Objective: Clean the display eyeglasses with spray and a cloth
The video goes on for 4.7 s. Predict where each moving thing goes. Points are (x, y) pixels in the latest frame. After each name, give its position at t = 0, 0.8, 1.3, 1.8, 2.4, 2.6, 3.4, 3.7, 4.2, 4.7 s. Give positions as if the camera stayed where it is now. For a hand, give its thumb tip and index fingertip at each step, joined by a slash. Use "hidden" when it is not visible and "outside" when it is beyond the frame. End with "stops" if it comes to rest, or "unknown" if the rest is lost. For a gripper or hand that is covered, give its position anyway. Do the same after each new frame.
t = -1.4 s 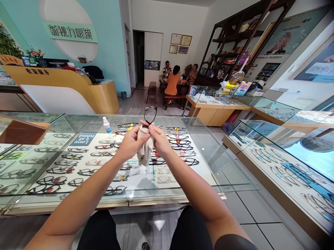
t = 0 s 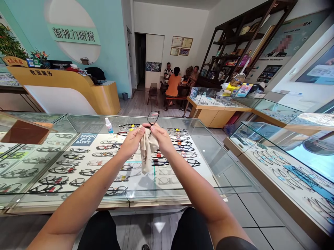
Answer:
black-framed eyeglasses: (151, 124) (146, 129) (146, 128) (145, 129) (147, 133) (147, 133) (147, 133) (147, 133) (146, 134) (144, 138)
beige cleaning cloth: (147, 149) (135, 139) (140, 139) (140, 143) (142, 143) (140, 140) (139, 141) (139, 139) (138, 146) (138, 145)
left hand: (146, 127)/(149, 133) (137, 123)/(141, 126) (147, 132)/(145, 127) (146, 130)/(142, 131) (142, 129)/(141, 132) (147, 135)/(143, 131) (141, 126)/(140, 133) (148, 134)/(142, 131) (140, 123)/(139, 133) (142, 124)/(138, 133)
right hand: (150, 126)/(142, 129) (148, 132)/(141, 138) (147, 132)/(146, 141) (145, 136)/(144, 144) (147, 132)/(146, 143) (147, 132)/(146, 145) (147, 132)/(146, 144) (146, 132)/(145, 145) (145, 132)/(143, 145) (143, 136)/(141, 147)

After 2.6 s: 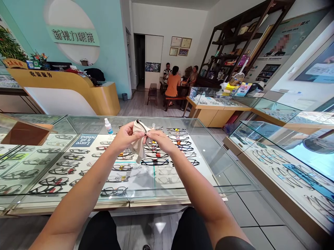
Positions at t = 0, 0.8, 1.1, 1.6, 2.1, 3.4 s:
black-framed eyeglasses: (146, 133) (146, 133) (146, 133) (144, 134) (143, 138) (151, 126)
beige cleaning cloth: (139, 140) (138, 141) (138, 139) (137, 146) (137, 145) (76, 133)
left hand: (146, 135)/(142, 131) (140, 126)/(139, 133) (147, 134)/(141, 131) (139, 123)/(138, 133) (141, 124)/(137, 133) (87, 117)/(84, 117)
right hand: (145, 132)/(145, 145) (146, 132)/(145, 144) (145, 132)/(144, 145) (144, 132)/(142, 145) (142, 135)/(140, 147) (153, 124)/(146, 133)

